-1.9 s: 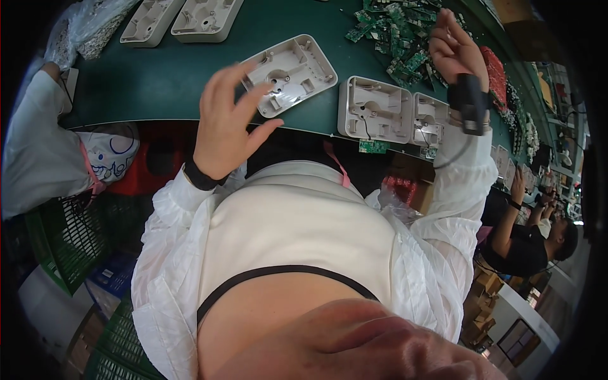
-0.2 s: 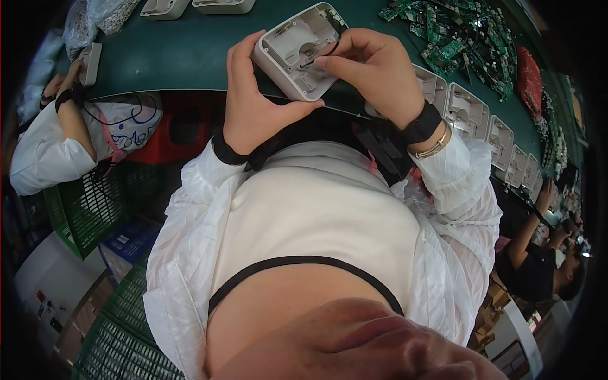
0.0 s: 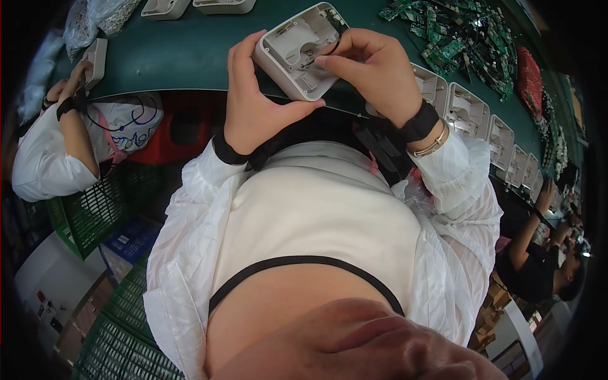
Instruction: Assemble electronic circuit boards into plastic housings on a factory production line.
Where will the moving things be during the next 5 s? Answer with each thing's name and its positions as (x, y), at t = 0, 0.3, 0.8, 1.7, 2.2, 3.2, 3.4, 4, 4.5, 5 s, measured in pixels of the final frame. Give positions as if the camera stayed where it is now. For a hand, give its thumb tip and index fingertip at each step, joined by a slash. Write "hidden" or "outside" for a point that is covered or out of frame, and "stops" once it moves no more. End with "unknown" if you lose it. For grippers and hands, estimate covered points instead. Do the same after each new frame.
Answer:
white plastic housing: (300, 52) (302, 53) (308, 55) (301, 51) (312, 53) (315, 86) (327, 91) (337, 95) (340, 97) (391, 113)
white housing with wired circuit board: (428, 93) (428, 93) (428, 93) (428, 93) (428, 93) (428, 93) (428, 93) (428, 93) (436, 132) (463, 144)
white housing with wired circuit board: (468, 112) (468, 112) (468, 112) (468, 112) (468, 112) (468, 112) (468, 112) (468, 112) (483, 157) (495, 164)
white housing with wired circuit board: (501, 142) (501, 142) (501, 142) (501, 142) (501, 142) (501, 142) (501, 142) (501, 142) (496, 157) (503, 162)
green circuit board with black wire: (334, 20) (326, 25) (334, 29) (333, 48) (330, 97) (308, 132) (307, 134) (314, 127) (317, 130) (361, 140)
left hand: (316, 103)/(264, 33) (318, 104)/(265, 33) (315, 106)/(273, 31) (307, 98)/(265, 28) (317, 99)/(279, 28) (290, 121)/(275, 51) (284, 121)/(290, 54) (278, 111)/(296, 47) (278, 111)/(304, 49) (323, 126)/(354, 64)
right hand: (319, 64)/(324, 61) (321, 68)/(323, 62) (349, 47)/(346, 32) (357, 59)/(352, 38) (356, 99)/(337, 87) (312, 124)/(314, 117) (312, 127)/(313, 123) (402, 131)/(432, 111) (465, 144)/(496, 149) (483, 155)/(503, 154)

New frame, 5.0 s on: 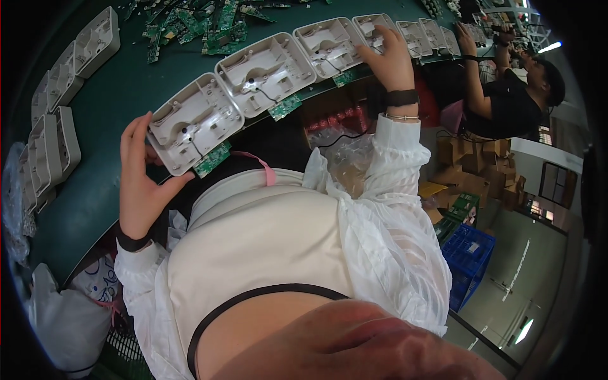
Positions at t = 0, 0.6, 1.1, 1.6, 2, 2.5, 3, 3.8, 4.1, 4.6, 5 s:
white plastic housing: (193, 123) (200, 108) (184, 119) stops
white plastic housing: (45, 152) (45, 152) (54, 148) (63, 154) (112, 151) (118, 147) (114, 154) (106, 171) (106, 174) (107, 175) (109, 168)
white housing with wired circuit board: (266, 74) (282, 55) stops
white housing with wired circuit board: (331, 47) (345, 32) (338, 33) stops
white housing with wired circuit board: (376, 34) (397, 24) (375, 26) stops
green circuit board with black wire: (212, 159) (250, 129) stops
left hand: (184, 174)/(153, 112) (212, 151)/(183, 99) (60, 158)/(46, 161) (84, 169)/(75, 174) (142, 174)/(132, 174) (149, 169)/(87, 163) (150, 172)/(84, 168) (148, 181)/(82, 176) (149, 181)/(81, 179) (148, 185)/(84, 179) (147, 184)/(83, 175)
right hand: (358, 47)/(378, 28) (391, 33)/(404, 23) (365, 26)/(364, 4) outside outside (170, 39)/(153, 46) (143, 42)/(137, 42) (124, 163)/(125, 157) (129, 164)/(129, 156) (132, 171)/(126, 165) (125, 131)/(118, 126)

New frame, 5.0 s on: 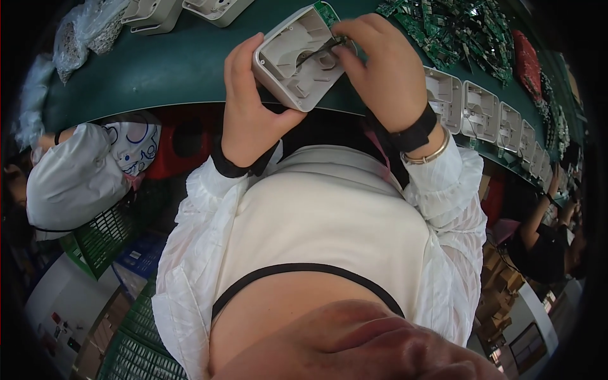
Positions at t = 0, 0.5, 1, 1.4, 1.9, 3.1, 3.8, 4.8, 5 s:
white plastic housing: (301, 57) (298, 53) (302, 57) (298, 52) (299, 55) (319, 84) (346, 66) (353, 59) (353, 59)
white plastic housing: (219, 9) (219, 9) (219, 9) (219, 9) (219, 9) (219, 9) (219, 9) (219, 9) outside
green circuit board with black wire: (328, 16) hidden hidden hidden hidden (307, 136) (330, 111) (350, 100) (350, 100)
green circuit board with black wire: hidden hidden hidden hidden hidden hidden hidden (324, 58) (419, 59)
left hand: (302, 101)/(260, 35) (304, 98)/(256, 36) (308, 101)/(264, 38) (304, 96)/(253, 35) (304, 101)/(251, 40) (287, 28)/outside outside (280, 75)/(279, 44) (242, 0)/outside
right hand: (340, 46)/(339, 35) (347, 81)/(342, 78) (327, 90)/(326, 80) (337, 100)/(322, 85) (328, 107)/(313, 91) (313, 131)/(316, 129) (339, 114)/(340, 109) (379, 110)/(360, 108) (421, 92)/(407, 80)

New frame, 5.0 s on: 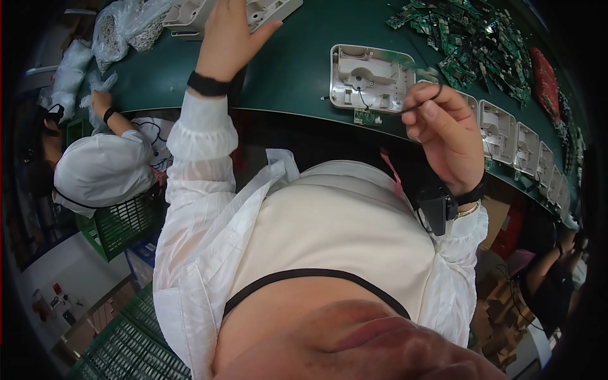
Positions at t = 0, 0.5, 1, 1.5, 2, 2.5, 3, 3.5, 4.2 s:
white plastic housing: (264, 13) (276, 48) (279, 71) (320, 65) (361, 76) (363, 78) (361, 73) (347, 62) (382, 36)
green circuit board with black wire: (426, 75) (420, 71) (414, 67) (408, 62) (437, 80) (431, 86) (393, 75) (378, 61) (413, 40)
left hand: (270, 20)/outside (273, 73)/(247, 32) (290, 103)/(232, 60) (329, 103)/(260, 31) (358, 108)/(324, 30) (367, 106)/(325, 39) (363, 121)/(309, 46) (347, 102)/(286, 26) (363, 76)/outside
right hand: (428, 108)/(414, 97) (417, 95)/(414, 79) (381, 94)/(380, 81) (354, 93)/(354, 82) (381, 95)/(377, 85) (373, 99)/(370, 91) (348, 111)/(355, 106) (333, 101)/(338, 96) (365, 66)/(371, 57)

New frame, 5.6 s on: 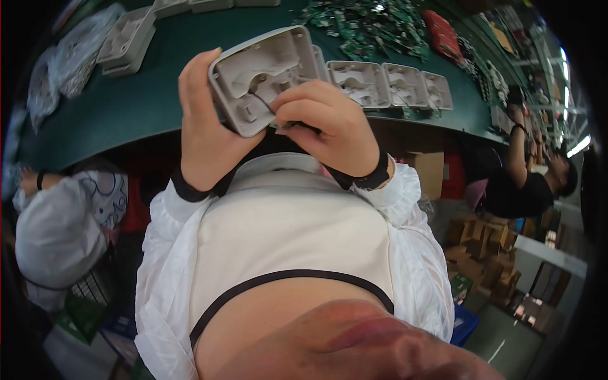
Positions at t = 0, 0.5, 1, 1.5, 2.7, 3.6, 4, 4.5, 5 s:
white plastic housing: (359, 84) (359, 84) (359, 84) (359, 84) (409, 102) (461, 109) (470, 103) stops
white plastic housing: (320, 65) (320, 65) (320, 65) (320, 65) (367, 83) (445, 91) (455, 92) (451, 94) (451, 94)
white plastic housing: (264, 80) (229, 85) (191, 88) (212, 85) (297, 82) (411, 90) (426, 87) stops
white housing with wired circuit board: (404, 85) (404, 85) (404, 85) (404, 85) (443, 96) (478, 106) stops
white housing with wired circuit board: (435, 91) (435, 91) (435, 91) (435, 91) (469, 100) (493, 112) stops
green circuit board with black wire: (360, 112) (360, 112) (360, 112) (360, 112) (410, 133) hidden hidden hidden hidden
green circuit board with black wire: hidden hidden (291, 100) (291, 100) (368, 112) (451, 108) (461, 108) hidden hidden
green circuit board with black wire: (282, 124) (241, 123) (198, 129) (208, 115) (306, 112) (421, 113) (434, 109) stops
left hand: (265, 114)/(218, 47) (238, 119)/(185, 66) (197, 126)/(149, 73) (195, 123)/(183, 69) (261, 116)/(255, 59) (381, 116)/(378, 72) (401, 120)/(402, 82) (392, 113)/(398, 91) (187, 48)/(167, 31)
right hand: (287, 136)/(282, 124) (258, 134)/(254, 123) (199, 134)/(201, 127) (213, 126)/(209, 116) (425, 109)/(449, 90) (465, 113)/(475, 100) (472, 133)/(481, 129) (470, 130)/(472, 128) (362, 99)/(359, 96)

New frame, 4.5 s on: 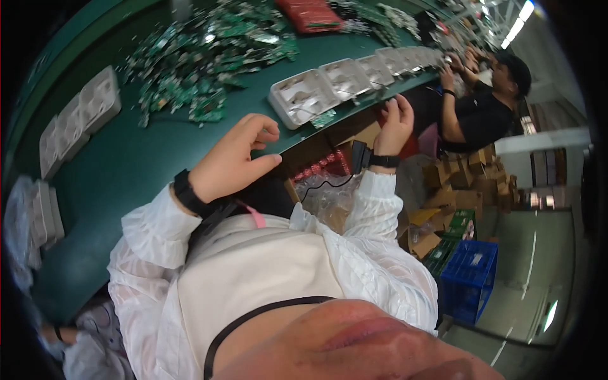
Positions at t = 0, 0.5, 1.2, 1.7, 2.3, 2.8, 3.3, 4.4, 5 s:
white plastic housing: (45, 213) (45, 213) (50, 197) (150, 189) (147, 186) (147, 193) (147, 193) (148, 186) (148, 185)
green circuit board with black wire: hidden hidden hidden hidden hidden (164, 153) (146, 169) (155, 169) (157, 194)
left hand: (274, 156)/(273, 124) (85, 201)/(64, 199) (66, 212)/(32, 221) (165, 219)/(110, 181) (164, 216)/(110, 188) (169, 215)/(109, 192) (167, 213)/(109, 191) (166, 217)/(114, 187) (169, 215)/(115, 185)
right hand: (392, 101)/(396, 96) (235, 162)/(230, 161) (222, 130)/(218, 118) (201, 112)/(196, 100) (179, 124)/(171, 121) (162, 192)/(152, 189) (162, 200)/(150, 199) (166, 173)/(167, 165) (165, 196)/(158, 186)

